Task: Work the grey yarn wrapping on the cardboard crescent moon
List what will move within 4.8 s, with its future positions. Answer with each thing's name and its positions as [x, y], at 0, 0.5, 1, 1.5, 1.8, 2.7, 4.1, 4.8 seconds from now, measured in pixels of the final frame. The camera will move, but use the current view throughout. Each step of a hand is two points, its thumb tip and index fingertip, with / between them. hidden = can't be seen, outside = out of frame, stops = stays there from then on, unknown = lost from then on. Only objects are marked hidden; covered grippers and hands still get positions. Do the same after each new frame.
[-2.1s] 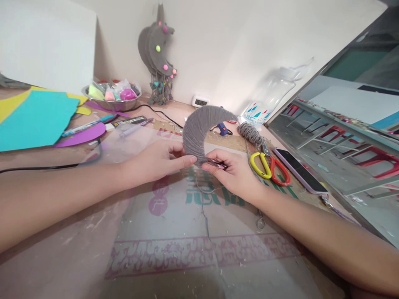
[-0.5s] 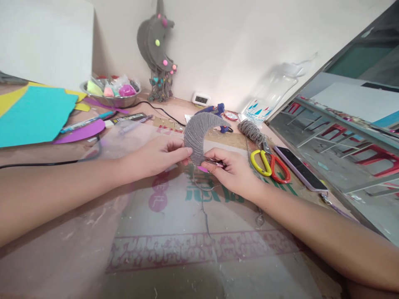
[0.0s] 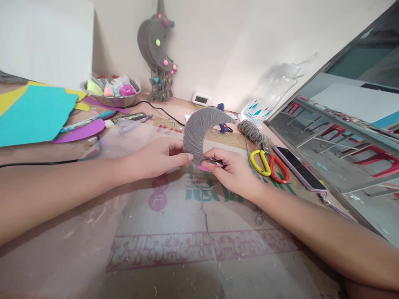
grey yarn-wrapped crescent moon: [196, 128] [196, 128] [195, 127] [193, 126] [193, 128] [189, 128] stops
left hand: [192, 158]/[188, 165] [193, 157]/[189, 164] [188, 160]/[191, 164] [193, 157]/[188, 166] [193, 149]/[189, 161] stops
right hand: [202, 164]/[205, 167] [203, 164]/[204, 166] [204, 167]/[203, 167] [203, 162]/[204, 165] [205, 161]/[205, 165] [207, 163]/[208, 157] stops

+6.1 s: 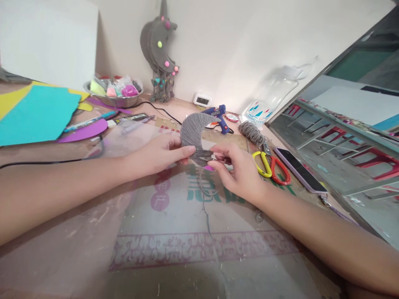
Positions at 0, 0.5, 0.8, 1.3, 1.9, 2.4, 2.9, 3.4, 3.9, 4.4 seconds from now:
grey yarn-wrapped crescent moon: [192, 130] [197, 130] [198, 131] [197, 130] [198, 130] [197, 130] [200, 130] [198, 130] [196, 129] [198, 123]
left hand: [197, 150]/[186, 164] [200, 158]/[191, 167] [197, 161]/[190, 168] [197, 156]/[191, 165] [198, 161]/[190, 168] [197, 159]/[191, 166] [198, 162]/[194, 167] [196, 160]/[191, 166] [198, 162]/[198, 165] [197, 161]/[198, 162]
right hand: [211, 162]/[211, 152] [203, 162]/[210, 170] [205, 162]/[211, 170] [204, 162]/[208, 169] [201, 165]/[206, 168] [202, 163]/[206, 168] [202, 167]/[210, 170] [204, 164]/[208, 170] [212, 159]/[209, 153] [214, 161]/[209, 153]

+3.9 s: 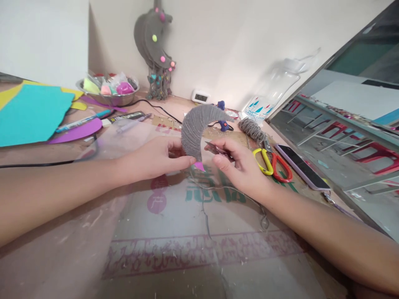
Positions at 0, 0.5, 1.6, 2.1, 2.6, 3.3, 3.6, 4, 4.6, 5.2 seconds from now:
small metal thread snips: [218, 150] [213, 155] stops

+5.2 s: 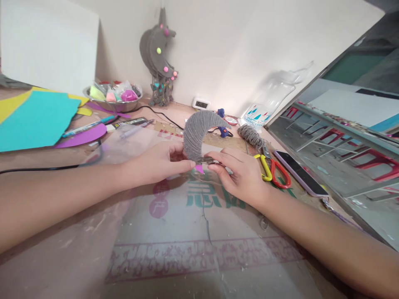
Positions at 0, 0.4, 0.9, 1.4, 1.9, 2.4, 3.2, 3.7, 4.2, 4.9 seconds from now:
small metal thread snips: [211, 161] [210, 162] [211, 161] [210, 162] [210, 161] [220, 161] [226, 154] [215, 169] [214, 169] [212, 172]
left hand: [196, 165]/[198, 167] [195, 167]/[197, 168] [195, 166]/[195, 168] [196, 167]/[196, 169] [196, 167]/[194, 169] [198, 166]/[196, 169] [197, 167]/[196, 170] [201, 168]/[198, 171] [197, 167]/[194, 176] [194, 168]/[190, 175]
right hand: [212, 165]/[206, 156] [212, 165]/[206, 159] [212, 165]/[207, 158] [211, 166]/[205, 158] [211, 166]/[205, 159] [207, 165]/[209, 159] [214, 155]/[216, 161] [204, 173]/[204, 172] [202, 171]/[206, 175] [202, 177]/[202, 176]

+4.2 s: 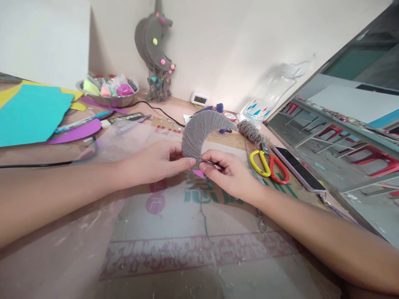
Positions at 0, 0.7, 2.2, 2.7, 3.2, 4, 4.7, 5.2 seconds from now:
grey yarn-wrapped crescent moon: [194, 131] [193, 132] [189, 127] [187, 125] [187, 126] [187, 130] stops
small metal thread snips: [212, 164] [210, 168] [217, 154] [208, 157] [207, 155] [207, 158] stops
left hand: [195, 163]/[192, 172] [191, 163]/[188, 171] [196, 163]/[189, 171] [196, 163]/[198, 165] [195, 161]/[192, 167] [194, 164]/[189, 170] [194, 162]/[190, 168] [193, 164]/[195, 168]
right hand: [200, 167]/[204, 171] [200, 172]/[200, 172] [207, 162]/[204, 154] [211, 161]/[204, 150] [211, 161]/[205, 150] [209, 162]/[204, 154] stops

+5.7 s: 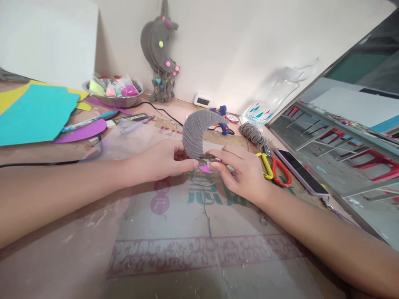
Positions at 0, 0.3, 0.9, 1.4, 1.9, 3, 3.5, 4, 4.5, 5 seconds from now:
grey yarn-wrapped crescent moon: [194, 130] [194, 131] [194, 131] [194, 132] [195, 132] [195, 133] [195, 133] [204, 140] [203, 147] [201, 143]
small metal thread snips: [211, 159] [211, 160] [209, 161] [212, 159] [209, 161] [213, 172] [214, 173] [218, 163] [220, 157] [219, 154]
left hand: [198, 165]/[196, 170] [198, 164]/[198, 169] [199, 165]/[197, 170] [198, 164]/[195, 171] [200, 165]/[195, 171] [201, 157]/[190, 169] [200, 157]/[190, 168] [201, 162]/[198, 173] [207, 175]/[209, 175] [203, 168]/[198, 172]
right hand: [213, 164]/[207, 155] [211, 165]/[206, 154] [211, 165]/[206, 155] [212, 164]/[206, 154] [211, 165]/[205, 155] [211, 173]/[210, 176] [211, 173]/[210, 176] [204, 165]/[213, 174] [208, 164]/[220, 172] [205, 161]/[215, 168]

